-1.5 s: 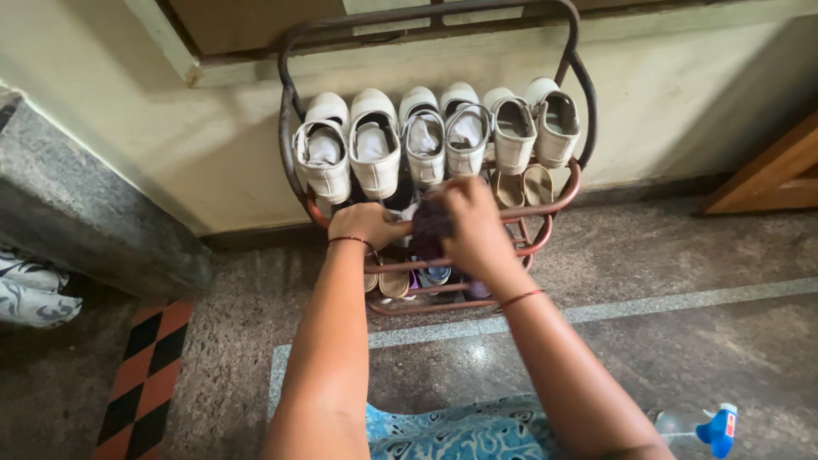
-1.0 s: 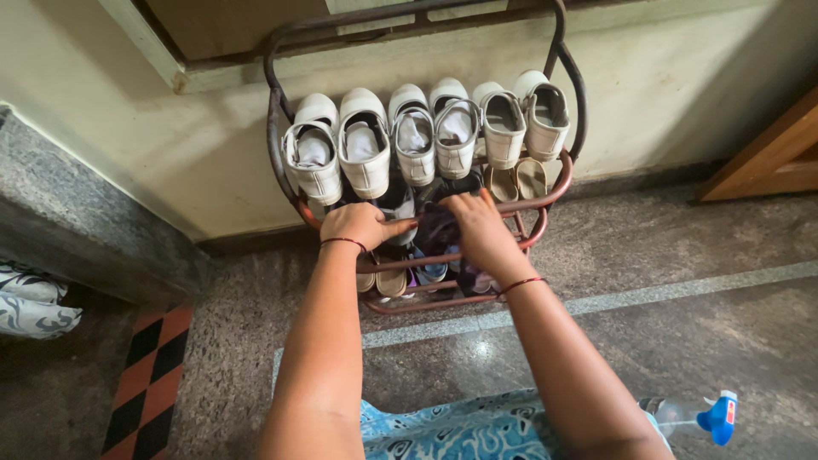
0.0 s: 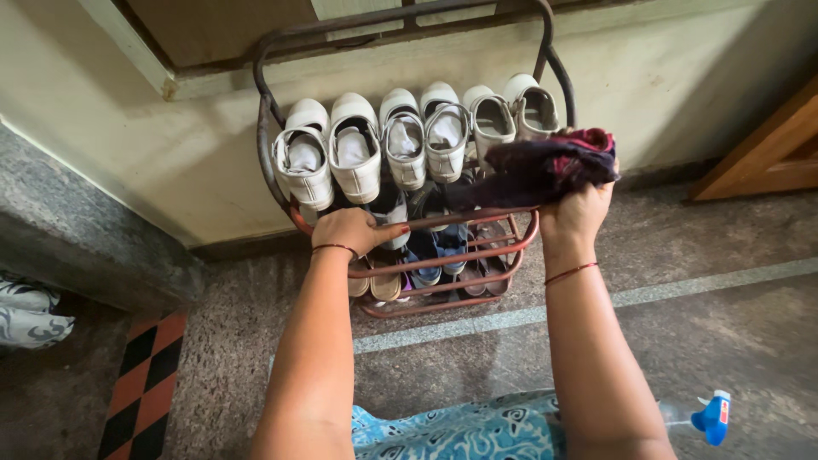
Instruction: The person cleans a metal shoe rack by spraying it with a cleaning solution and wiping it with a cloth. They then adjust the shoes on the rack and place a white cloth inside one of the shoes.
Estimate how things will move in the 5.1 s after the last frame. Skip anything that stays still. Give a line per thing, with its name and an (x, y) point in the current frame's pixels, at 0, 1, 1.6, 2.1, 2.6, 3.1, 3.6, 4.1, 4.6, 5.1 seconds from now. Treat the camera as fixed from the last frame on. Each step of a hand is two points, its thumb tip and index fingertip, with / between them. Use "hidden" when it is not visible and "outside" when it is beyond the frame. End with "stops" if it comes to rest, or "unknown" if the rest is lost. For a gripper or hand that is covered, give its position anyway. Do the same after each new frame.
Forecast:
dark purple cloth: (547, 169) (493, 214) (419, 237) (505, 211) (559, 205) (469, 203) (434, 219) (572, 199) (503, 241) (425, 262)
right hand: (594, 147)/(597, 133) (487, 231)/(486, 198) (418, 234)/(411, 216) (503, 218)/(503, 200) (548, 202)/(556, 181) (462, 213)/(475, 189) (439, 228)/(442, 209) (572, 196)/(583, 187) (502, 247)/(505, 235) (429, 267)/(429, 254)

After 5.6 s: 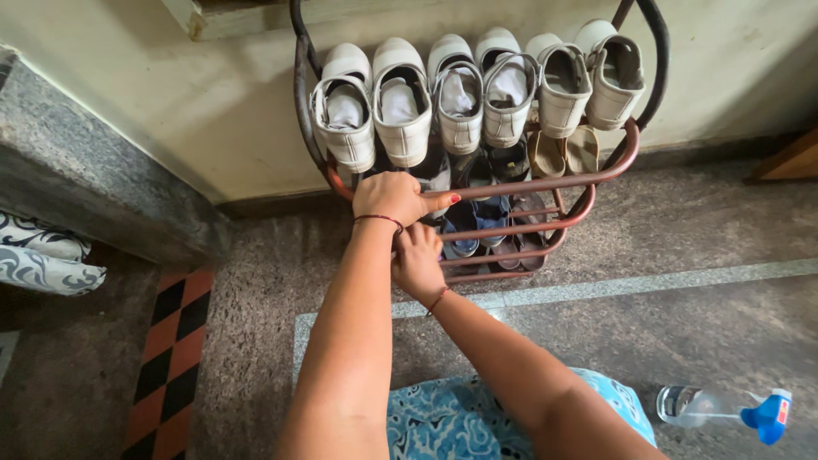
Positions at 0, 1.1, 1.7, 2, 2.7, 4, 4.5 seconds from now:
dark purple cloth: hidden (541, 230) (641, 131) (597, 209) (607, 177) (571, 223) (586, 214)
right hand: (397, 258)/(393, 230) (545, 235)/(544, 222) (646, 150)/(669, 126) (606, 192)/(611, 182) (607, 188)/(619, 173) (560, 228)/(575, 221) (601, 213)/(601, 207)

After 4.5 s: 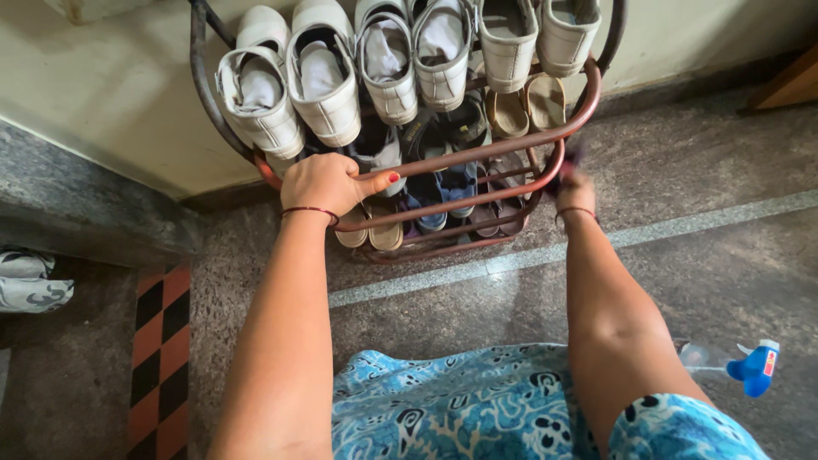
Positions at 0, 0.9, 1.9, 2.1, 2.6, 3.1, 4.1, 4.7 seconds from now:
dark purple cloth: (562, 172) (599, 156) (557, 205) (537, 201) (676, 154) (627, 153) (549, 207) (498, 230)
right hand: (578, 170)/(578, 163) (556, 191)/(558, 189) (575, 161)/(549, 176) (569, 167)/(558, 169) (705, 148)/(689, 145) (627, 150)/(655, 141) (549, 188)/(544, 190) (474, 222)/(492, 220)

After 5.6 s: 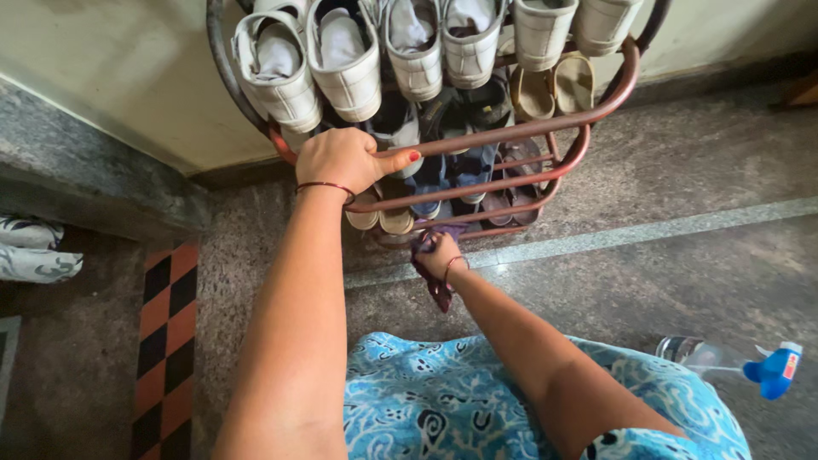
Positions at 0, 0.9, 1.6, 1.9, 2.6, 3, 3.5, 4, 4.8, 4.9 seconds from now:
dark purple cloth: (433, 259) (458, 228) (472, 218) (489, 223) hidden hidden hidden (551, 204) outside outside
right hand: (418, 256)/(424, 240) (455, 208)/(475, 170) (477, 207)/(489, 178) (496, 229)/(485, 210) (512, 154)/(521, 136) (518, 154)/(539, 149) (519, 152)/(527, 136) (553, 212)/(545, 214) outside (455, 7)/outside

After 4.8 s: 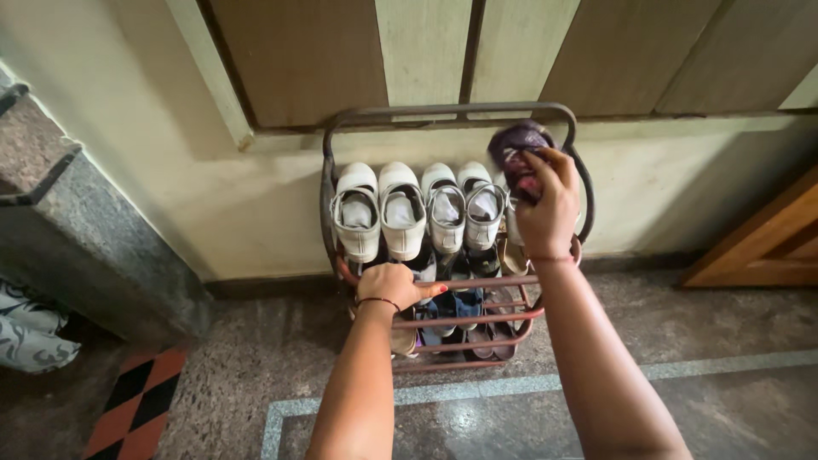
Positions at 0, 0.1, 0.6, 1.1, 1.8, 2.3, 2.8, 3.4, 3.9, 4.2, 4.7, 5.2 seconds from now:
dark purple cloth: (519, 158) (485, 142) (439, 278) (510, 99) (520, 156) (652, 218) (608, 300) (625, 400) (634, 423) (642, 434) stops
left hand: (446, 292)/(403, 291) (446, 290)/(404, 291) (447, 291)/(415, 283) (448, 292)/(405, 288) (445, 296)/(402, 291) (446, 297)/(406, 294) (446, 298)/(409, 298) (443, 301)/(405, 301) (442, 301)/(406, 300) (444, 300)/(407, 299) (445, 296)/(409, 291) (440, 294)/(415, 279)
right hand: (520, 192)/(517, 165) (492, 216)/(477, 195) (485, 284)/(476, 271) (452, 158)/(451, 140) (564, 179)/(565, 153) (630, 254)/(645, 220) (607, 327)/(603, 305) (634, 370)/(649, 377) (650, 401)/(671, 407) (614, 312)/(627, 299) (442, 246)/(444, 217) (437, 247)/(438, 220)

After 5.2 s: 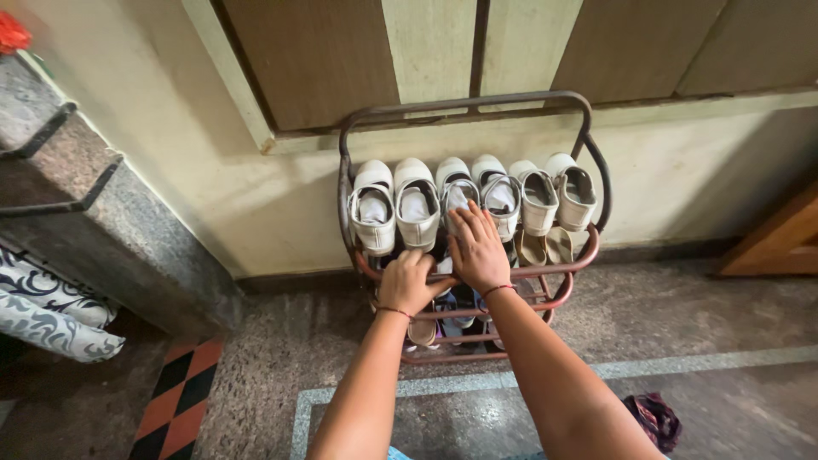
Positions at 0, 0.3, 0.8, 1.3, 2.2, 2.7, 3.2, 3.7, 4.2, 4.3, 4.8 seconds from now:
white strap shoe: (415, 204) (415, 204) (417, 204) (421, 221) (418, 234) (417, 235) (420, 236) (419, 235) (416, 213) (415, 209) (415, 204)
left hand: (455, 283)/(431, 269) (434, 245)/(422, 228) (433, 238)/(421, 226) (439, 264)/(432, 256) (439, 223)/(444, 203) (448, 240)/(441, 211) (438, 225)/(427, 199) (443, 268)/(424, 247) (436, 240)/(415, 229) (438, 238)/(418, 226) (433, 239)/(416, 216)
right hand: (451, 237)/(453, 210) (453, 237)/(454, 211) (453, 237)/(454, 210) (454, 239)/(455, 212) (455, 249)/(456, 227) (451, 245)/(453, 222) (450, 244)/(453, 223) (453, 244)/(453, 221) (457, 245)/(453, 221) (458, 245)/(453, 221) (450, 241)/(449, 210)

